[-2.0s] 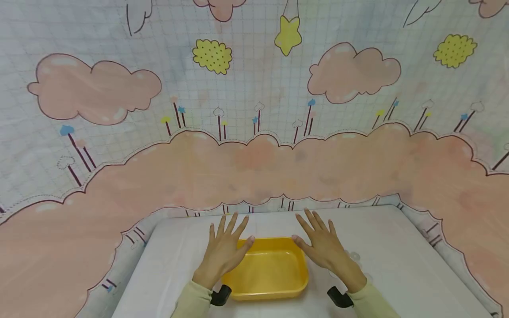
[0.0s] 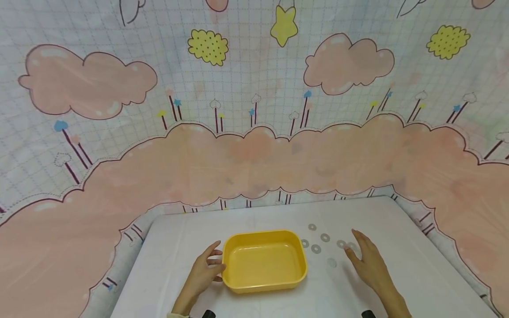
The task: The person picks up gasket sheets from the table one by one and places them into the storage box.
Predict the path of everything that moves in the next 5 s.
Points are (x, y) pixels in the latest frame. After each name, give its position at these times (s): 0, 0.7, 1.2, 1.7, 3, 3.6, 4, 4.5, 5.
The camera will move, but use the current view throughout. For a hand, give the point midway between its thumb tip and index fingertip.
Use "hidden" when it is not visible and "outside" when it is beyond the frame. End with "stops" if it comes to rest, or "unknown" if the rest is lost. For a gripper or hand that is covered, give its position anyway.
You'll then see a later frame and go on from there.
silver metal ring gasket: hidden (364, 264) (364, 264) (364, 264) (365, 266) (365, 266) (365, 266) (364, 262) (355, 251)
right hand: (343, 237) (355, 240) (363, 253) (362, 258) (357, 265) (357, 267) (358, 266) (361, 261) (352, 249)

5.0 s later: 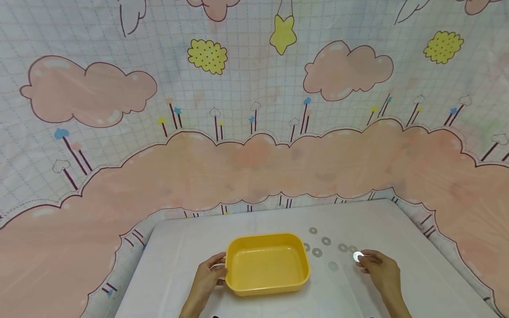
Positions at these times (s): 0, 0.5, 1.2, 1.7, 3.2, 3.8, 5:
silver metal ring gasket: (358, 257) (341, 249) (308, 237) (287, 238) (251, 259) (249, 269) (249, 269)
right hand: (355, 256) (339, 246) (306, 234) (284, 235) (248, 256) (249, 260) (270, 241)

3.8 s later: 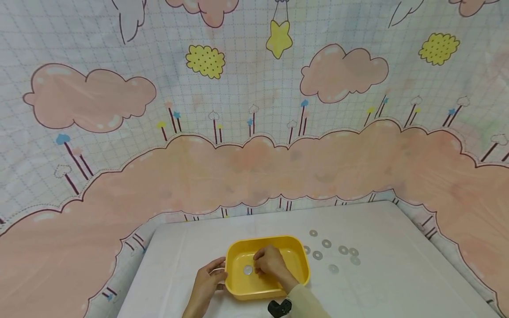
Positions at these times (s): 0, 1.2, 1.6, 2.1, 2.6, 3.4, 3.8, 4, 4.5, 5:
right hand: (249, 263) (269, 243) (290, 244) (318, 242) (342, 243) (363, 254) (359, 258) (357, 259) (354, 261) (352, 263)

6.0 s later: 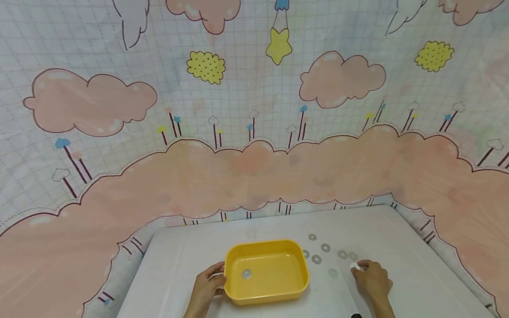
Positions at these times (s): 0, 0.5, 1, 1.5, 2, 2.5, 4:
silver metal ring gasket: (355, 266) (356, 265) (358, 263) (350, 256) (338, 253) (323, 248) (274, 250)
right hand: (349, 266) (353, 263) (356, 261) (348, 254) (336, 249) (320, 245) (271, 247)

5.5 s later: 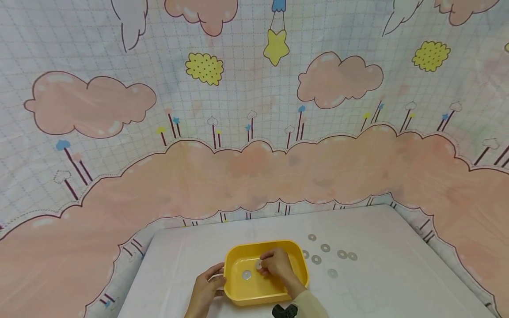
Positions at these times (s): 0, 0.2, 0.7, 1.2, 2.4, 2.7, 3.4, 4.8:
right hand: (255, 261) (256, 263) (257, 261) (262, 251) (313, 241) (331, 241) (354, 250) (350, 251)

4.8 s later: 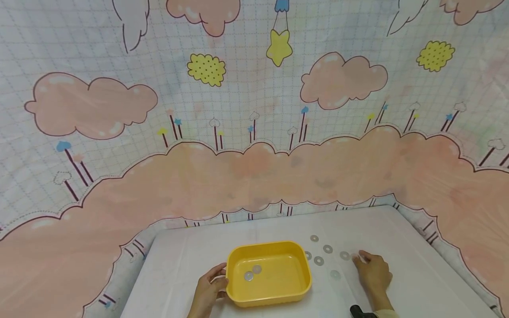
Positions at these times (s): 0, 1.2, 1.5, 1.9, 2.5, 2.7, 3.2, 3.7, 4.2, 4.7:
silver metal ring gasket: (355, 257) (360, 259) (364, 259) (355, 257) (346, 249) (344, 248) (333, 248) (320, 246) (300, 251) (284, 259)
right hand: (353, 254) (356, 257) (360, 257) (350, 255) (343, 245) (341, 243) (331, 243) (318, 242) (297, 247) (279, 254)

